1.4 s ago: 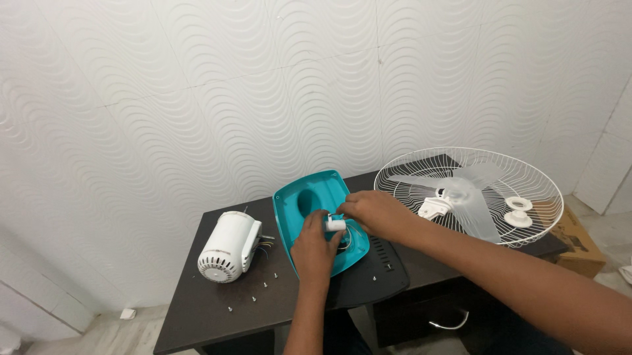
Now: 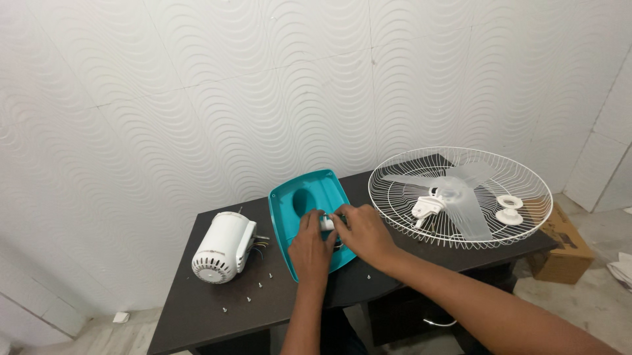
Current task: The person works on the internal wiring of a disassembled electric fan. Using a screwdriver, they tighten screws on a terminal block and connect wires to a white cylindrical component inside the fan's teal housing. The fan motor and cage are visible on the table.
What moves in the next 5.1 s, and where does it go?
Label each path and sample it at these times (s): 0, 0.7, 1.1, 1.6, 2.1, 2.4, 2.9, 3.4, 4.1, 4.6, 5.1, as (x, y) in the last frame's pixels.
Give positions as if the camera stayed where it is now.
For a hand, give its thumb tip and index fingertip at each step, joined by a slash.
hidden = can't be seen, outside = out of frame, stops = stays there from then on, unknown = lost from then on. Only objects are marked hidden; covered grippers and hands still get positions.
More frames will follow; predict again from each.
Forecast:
green-handled screwdriver: hidden (386, 227) (390, 242) (397, 248) (397, 248) (397, 248) (397, 248) hidden hidden hidden hidden
left hand: (336, 231)/(319, 213) (303, 228)/(289, 215) (287, 245)/(268, 239) (288, 250)/(292, 246) (291, 249)/(293, 246) (302, 255)/(291, 243) (294, 246)/(299, 240) (324, 256)/(296, 242) stops
right hand: (330, 216)/(336, 215) (389, 234)/(386, 224) (395, 253)/(393, 245) (336, 268)/(325, 247) (335, 255)/(326, 244) (333, 252)/(327, 243) (333, 256)/(323, 244) (341, 256)/(332, 235) (343, 258)/(349, 247) (346, 249)/(349, 243) (346, 251)/(344, 241)

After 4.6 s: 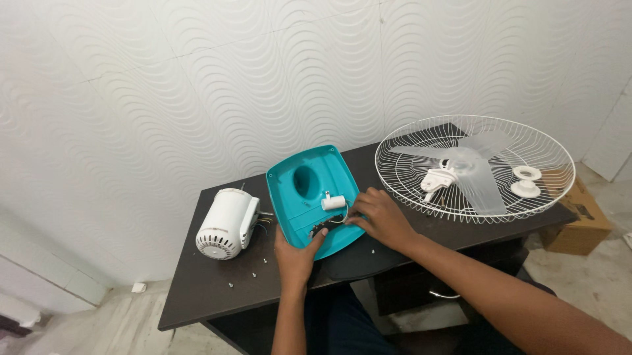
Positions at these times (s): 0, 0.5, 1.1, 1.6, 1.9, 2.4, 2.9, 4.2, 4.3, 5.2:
small silver screw: (373, 251) (373, 251) (373, 251) (362, 230) (348, 216) stops
right hand: (348, 225)/(351, 218) (348, 226)/(346, 217) (368, 249)/(367, 237) (366, 233)/(364, 228) (350, 217)/(352, 211) (352, 218)/(348, 212) (349, 219)/(346, 214) stops

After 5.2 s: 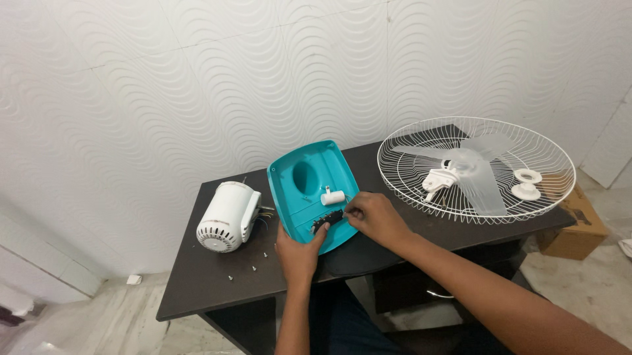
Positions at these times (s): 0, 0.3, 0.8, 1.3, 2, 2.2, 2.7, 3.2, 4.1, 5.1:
small silver screw: (346, 214) (345, 213) hidden hidden hidden hidden hidden hidden (337, 215) (326, 226)
left hand: (329, 225)/(297, 212) (329, 225)/(298, 213) (328, 225)/(297, 212) (328, 225)/(297, 212) (325, 224)/(296, 213) (326, 225)/(296, 213) (327, 224)/(299, 212) (327, 224)/(300, 213) (309, 221)/(310, 213) (324, 234)/(312, 215)
right hand: (348, 217)/(347, 212) (346, 216)/(346, 210) (346, 217)/(346, 213) (352, 219)/(347, 213) (341, 245)/(337, 231) (339, 246)/(335, 238) (341, 250)/(334, 239) (341, 249)/(339, 241) (343, 219)/(337, 212) (329, 231)/(326, 224)

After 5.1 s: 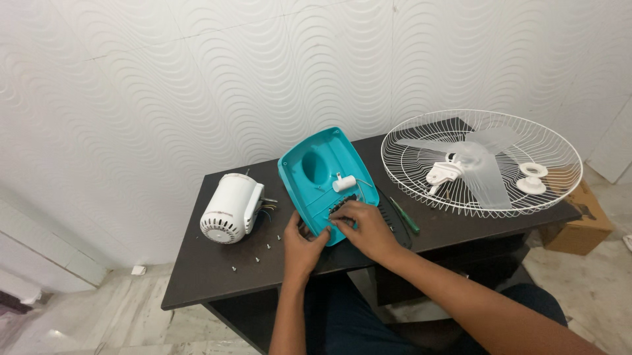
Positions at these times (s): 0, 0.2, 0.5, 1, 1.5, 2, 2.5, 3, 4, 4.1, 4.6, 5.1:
green-handled screwdriver: (406, 216) (406, 216) (406, 216) (406, 216) (406, 216) (406, 216) (406, 216) (397, 212) (381, 204) (365, 212) (352, 216) (344, 219)
right hand: (334, 224)/(331, 217) (334, 223)/(332, 217) (333, 223)/(331, 217) (334, 224)/(333, 217) (332, 226)/(329, 219) (332, 224)/(331, 219) (334, 228)/(331, 219) (371, 201)/(380, 200) (374, 205)/(372, 199) (360, 217)/(354, 208) (355, 225)/(345, 217) (345, 226)/(351, 220)

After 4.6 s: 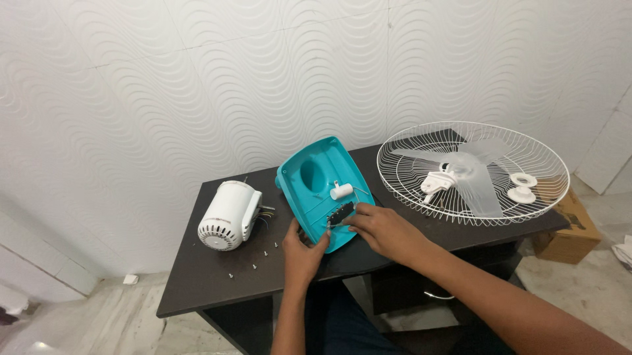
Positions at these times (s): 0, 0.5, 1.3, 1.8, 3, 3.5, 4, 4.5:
green-handled screwdriver: (352, 224) (344, 227) (343, 228) (347, 227) (341, 227) stops
right hand: (354, 233)/(344, 224) (345, 234)/(350, 227) (341, 235)/(358, 234) (344, 234)/(351, 227) (339, 234)/(353, 232) (340, 234)/(348, 231) (341, 233)/(351, 232) (345, 234)/(348, 230)

